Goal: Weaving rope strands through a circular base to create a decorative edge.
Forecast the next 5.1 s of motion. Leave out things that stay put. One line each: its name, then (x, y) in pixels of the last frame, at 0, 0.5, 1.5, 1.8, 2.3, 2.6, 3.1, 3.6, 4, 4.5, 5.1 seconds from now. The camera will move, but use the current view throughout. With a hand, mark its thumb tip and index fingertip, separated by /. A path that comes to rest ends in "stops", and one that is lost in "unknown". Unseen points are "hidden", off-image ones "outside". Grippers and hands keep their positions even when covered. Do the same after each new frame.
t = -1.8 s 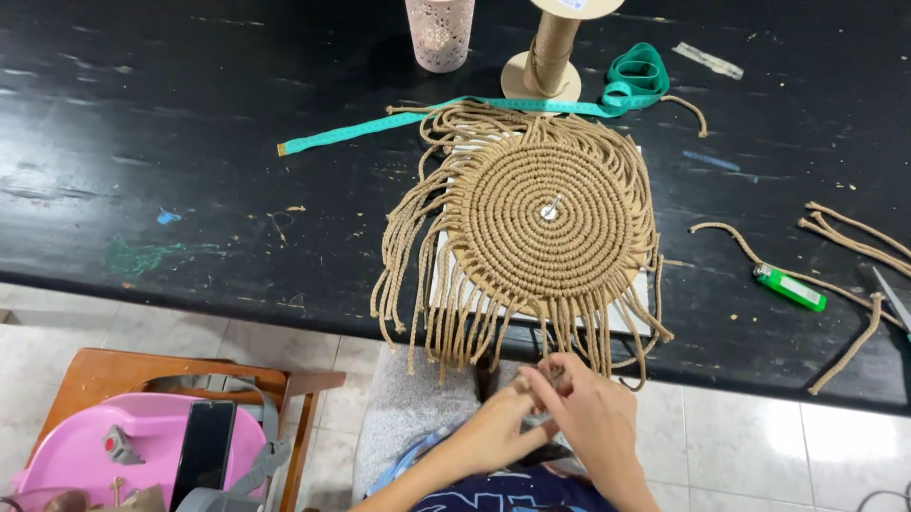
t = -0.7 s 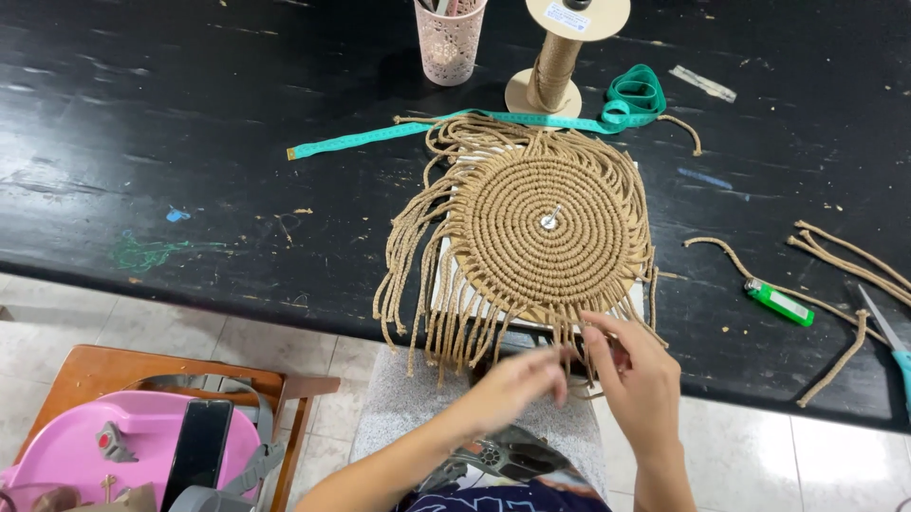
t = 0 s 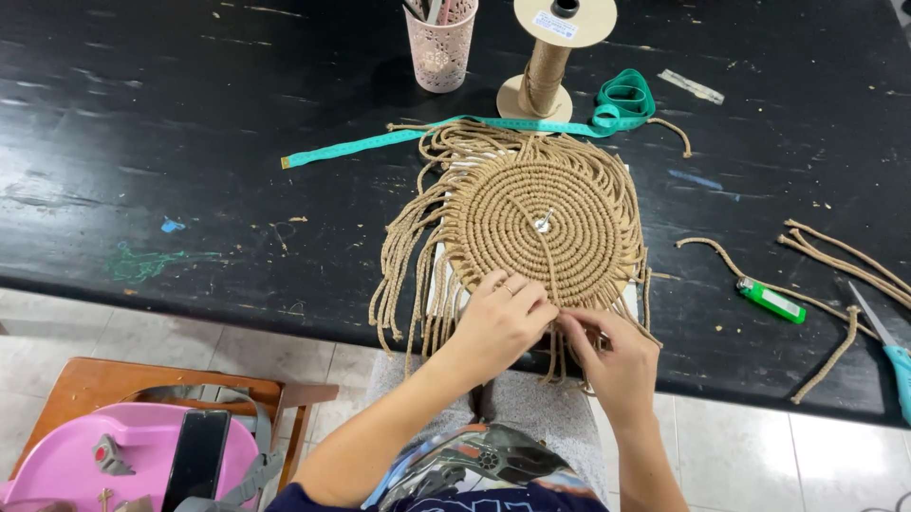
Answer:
left hand: (552, 314)/(545, 308) (542, 337)/(538, 330) (523, 311)/(524, 309) (521, 310)/(519, 304) (508, 345)/(499, 346) (492, 358)/(507, 351) (552, 315)/(553, 303) (543, 329)/(534, 318) (554, 378)/(514, 365) (516, 319)/(514, 316) (509, 322)/(506, 320)
right hand: (564, 319)/(564, 313) (562, 336)/(555, 335) (556, 326)/(554, 311) (544, 313)/(540, 306) (536, 307)/(544, 310) (539, 316)/(546, 308) (558, 321)/(561, 307) (550, 331)/(549, 327) (551, 327)/(551, 322) (548, 322)/(558, 312) (540, 309)/(547, 313)

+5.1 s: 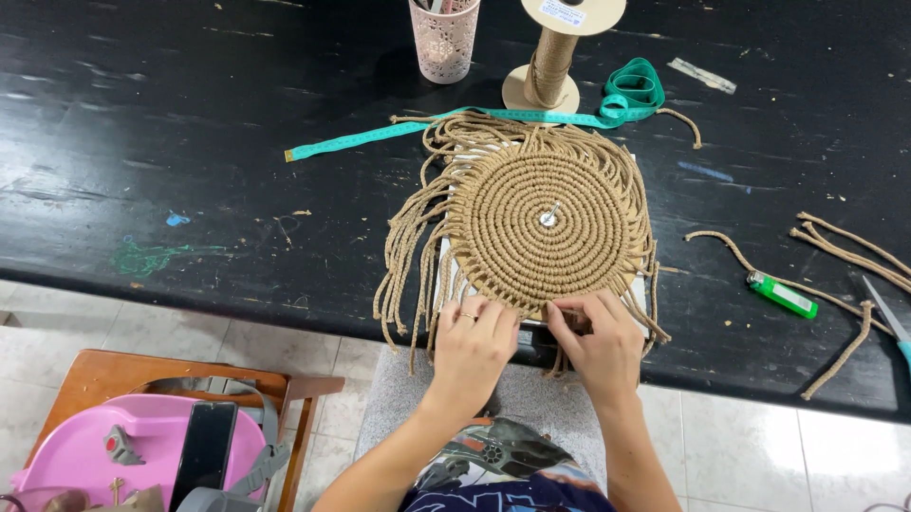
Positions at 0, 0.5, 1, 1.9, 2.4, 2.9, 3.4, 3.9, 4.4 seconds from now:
left hand: (515, 316)/(511, 315) (534, 328)/(526, 330) (552, 311)/(536, 302) (556, 369)/(552, 379) (571, 296)/(545, 284) (562, 308)/(551, 303) (571, 355)/(535, 343) (535, 304)/(537, 304) (537, 318)/(530, 319)
right hand: (546, 303)/(553, 308) (546, 301)/(547, 305) (562, 338)/(579, 339) (581, 335)/(582, 299) (576, 309)/(568, 304) (567, 320)/(569, 314) (578, 321)/(573, 323) (574, 325)/(578, 308) (556, 306)/(559, 303)

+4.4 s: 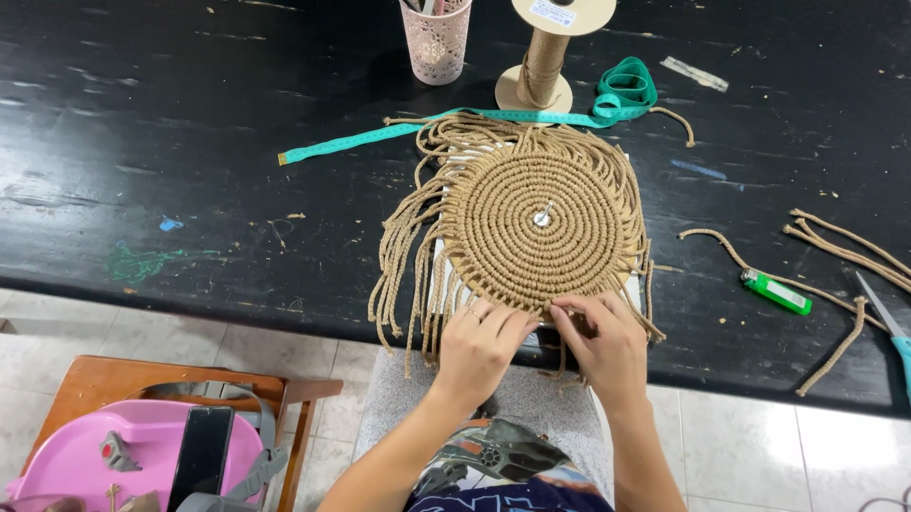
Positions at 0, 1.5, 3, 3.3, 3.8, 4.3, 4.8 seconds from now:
left hand: (532, 318)/(525, 319) (547, 302)/(547, 300) (531, 315)/(525, 313) (525, 310)/(529, 310) (532, 339)/(524, 340) (550, 350)/(526, 328) (549, 341)/(541, 340)
right hand: (551, 306)/(554, 303) (560, 322)/(564, 312) (550, 324)/(560, 308) (557, 313)/(557, 306) (557, 304)/(563, 304) (547, 316)/(545, 291) (559, 351)/(570, 351)

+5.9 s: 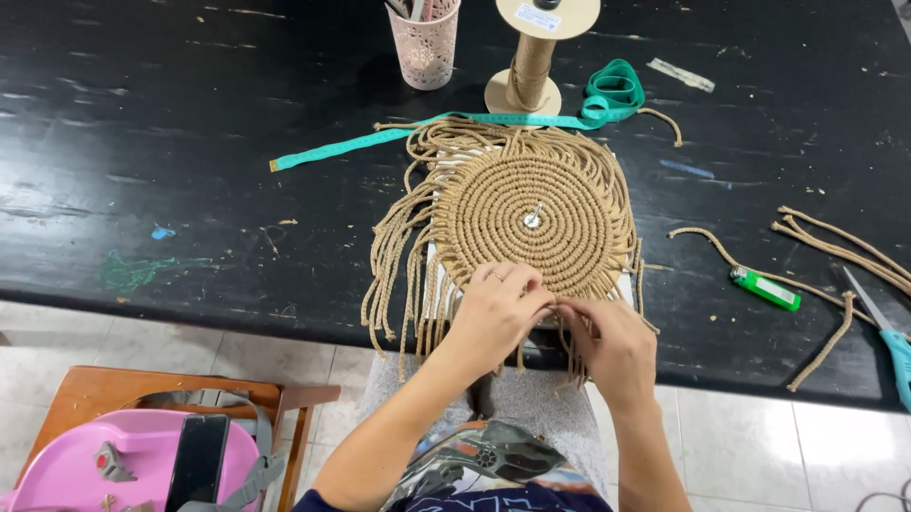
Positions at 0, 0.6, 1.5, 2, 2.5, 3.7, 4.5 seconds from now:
left hand: (551, 307)/(546, 299) (565, 371)/(532, 363) (532, 309)/(538, 308) (529, 335)/(519, 340) (562, 307)/(565, 293) (558, 320)/(543, 310) (563, 332)/(545, 317)
right hand: (562, 306)/(560, 301) (564, 328)/(560, 324) (560, 322)/(560, 310) (550, 306)/(556, 305) (570, 310)/(563, 303) (568, 318)/(561, 318) (563, 318)/(560, 319)

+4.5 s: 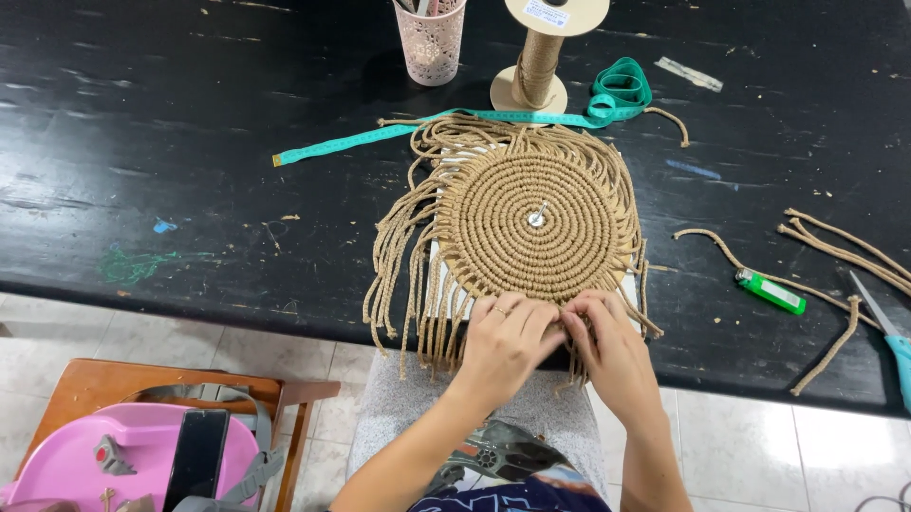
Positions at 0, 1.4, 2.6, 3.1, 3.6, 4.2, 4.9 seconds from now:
left hand: (568, 331)/(550, 317) (551, 336)/(547, 340) (559, 389)/(559, 346) (578, 353)/(587, 362) (573, 309)/(568, 290) (561, 305)/(559, 292) (580, 334)/(573, 310)
right hand: (568, 318)/(565, 319) (564, 307)/(550, 301) (560, 343)/(577, 341) (597, 311)/(577, 305) (591, 295)/(595, 287) (580, 307)/(578, 307) (579, 308)/(576, 318)

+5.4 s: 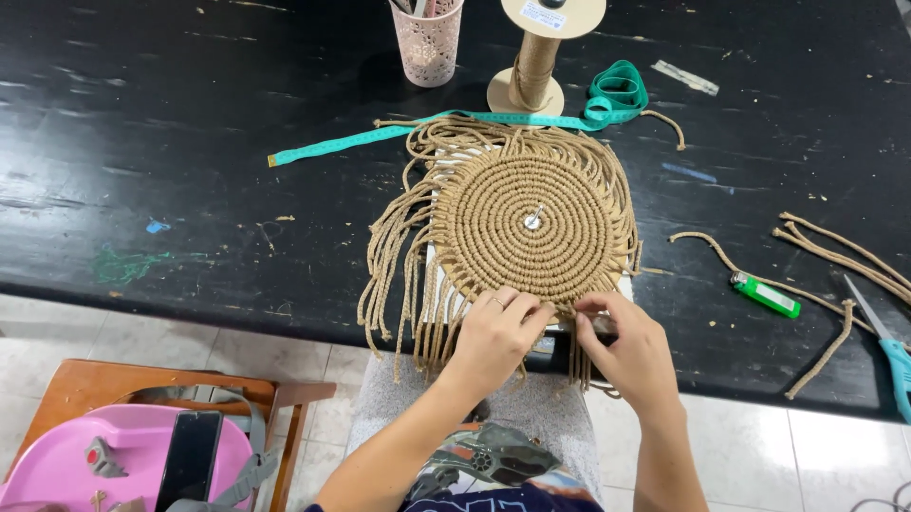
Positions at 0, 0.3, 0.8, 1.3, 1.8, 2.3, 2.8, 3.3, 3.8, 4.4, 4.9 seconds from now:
left hand: (539, 308)/(548, 307) (538, 316)/(543, 313) (512, 368)/(531, 366) (569, 296)/(564, 292) (560, 316)/(555, 309) (557, 345)/(548, 340) (563, 439)/(540, 430) (561, 422)/(568, 402) (551, 315)/(557, 308) (546, 334)/(543, 332) (565, 353)/(549, 297)
right hand: (574, 319)/(574, 305) (563, 311)/(564, 303) (562, 310)/(565, 305) (573, 308)/(580, 297) (574, 319)/(573, 312) (570, 324)/(570, 324) (575, 317)/(570, 316) (575, 315)/(569, 318) (578, 312)/(572, 302) (563, 306)/(570, 304) (564, 313)/(561, 306)

